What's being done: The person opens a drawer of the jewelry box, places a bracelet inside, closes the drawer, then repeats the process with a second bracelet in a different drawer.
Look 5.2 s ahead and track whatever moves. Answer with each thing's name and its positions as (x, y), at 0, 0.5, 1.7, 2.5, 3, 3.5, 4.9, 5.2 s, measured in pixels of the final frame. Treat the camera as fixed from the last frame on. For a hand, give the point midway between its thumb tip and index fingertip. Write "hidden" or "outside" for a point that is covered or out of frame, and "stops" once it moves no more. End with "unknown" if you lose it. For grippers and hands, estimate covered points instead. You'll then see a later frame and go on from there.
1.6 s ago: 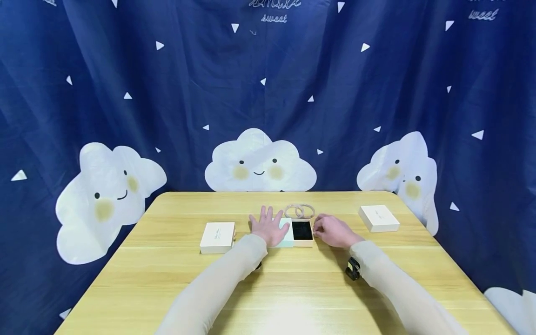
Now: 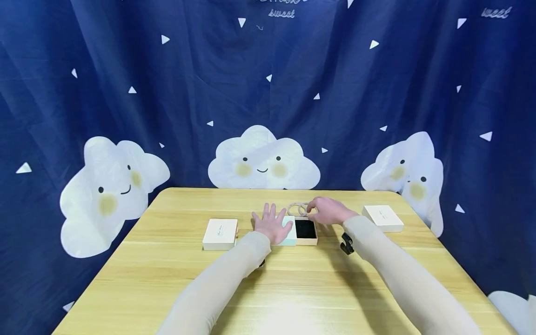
pale translucent bangle bracelet: (296, 209) (296, 209) (294, 209) (293, 210) (293, 209) (295, 209) (302, 217) (305, 221)
right hand: (306, 216) (298, 211) (293, 212) (292, 210) (290, 209) (292, 207) (301, 218) (302, 222)

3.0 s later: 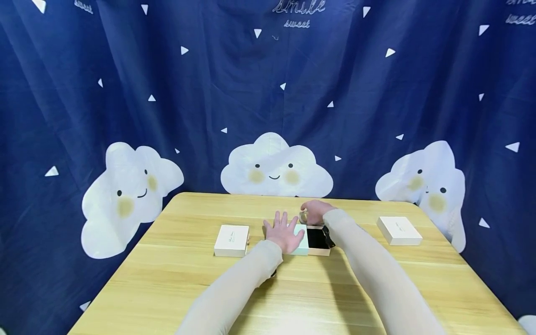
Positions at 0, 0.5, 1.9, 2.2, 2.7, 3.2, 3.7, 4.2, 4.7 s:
pale translucent bangle bracelet: (306, 217) (307, 216) (315, 226) (317, 230) (320, 234) (318, 234) (315, 234) stops
right hand: (302, 217) (304, 215) (314, 226) (315, 230) (317, 234) (315, 236) (311, 236) (308, 236) (307, 236)

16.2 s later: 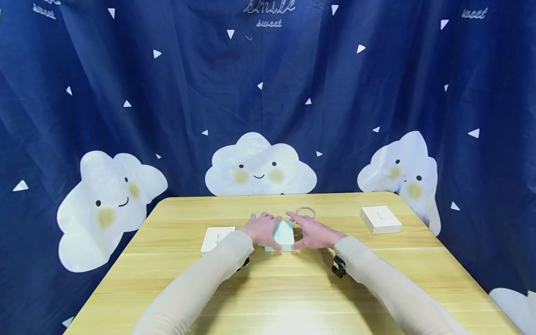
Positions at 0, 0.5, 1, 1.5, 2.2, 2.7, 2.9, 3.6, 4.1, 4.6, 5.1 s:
mint green jewelry box with sliding drawer: (280, 236) (275, 236) (266, 237) (258, 239) stops
left hand: (281, 235) (277, 235) (267, 236) (259, 238) (257, 240) (260, 224) (265, 221) (269, 220) stops
right hand: (286, 231) (283, 231) (272, 232) (265, 234) (262, 235) (268, 235) (273, 235) (281, 235) (289, 234) (312, 225) (337, 217)

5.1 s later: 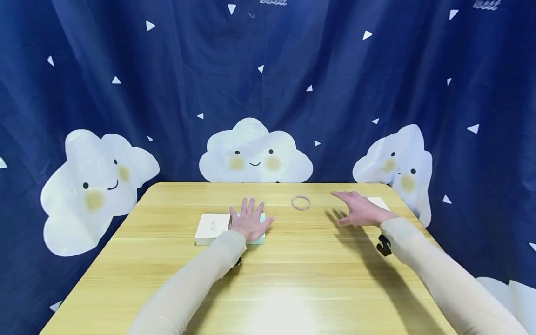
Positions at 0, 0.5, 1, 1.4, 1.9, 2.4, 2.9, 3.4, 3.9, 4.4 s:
white jewelry box: (377, 206) (377, 206) (377, 206) (377, 206) (377, 206) (374, 211) (374, 213) (373, 212) (368, 209) (361, 208)
right hand: (334, 208) (347, 208) (360, 209) (365, 208) (369, 209) (370, 211) (369, 211) (367, 211) (360, 208) (351, 207)

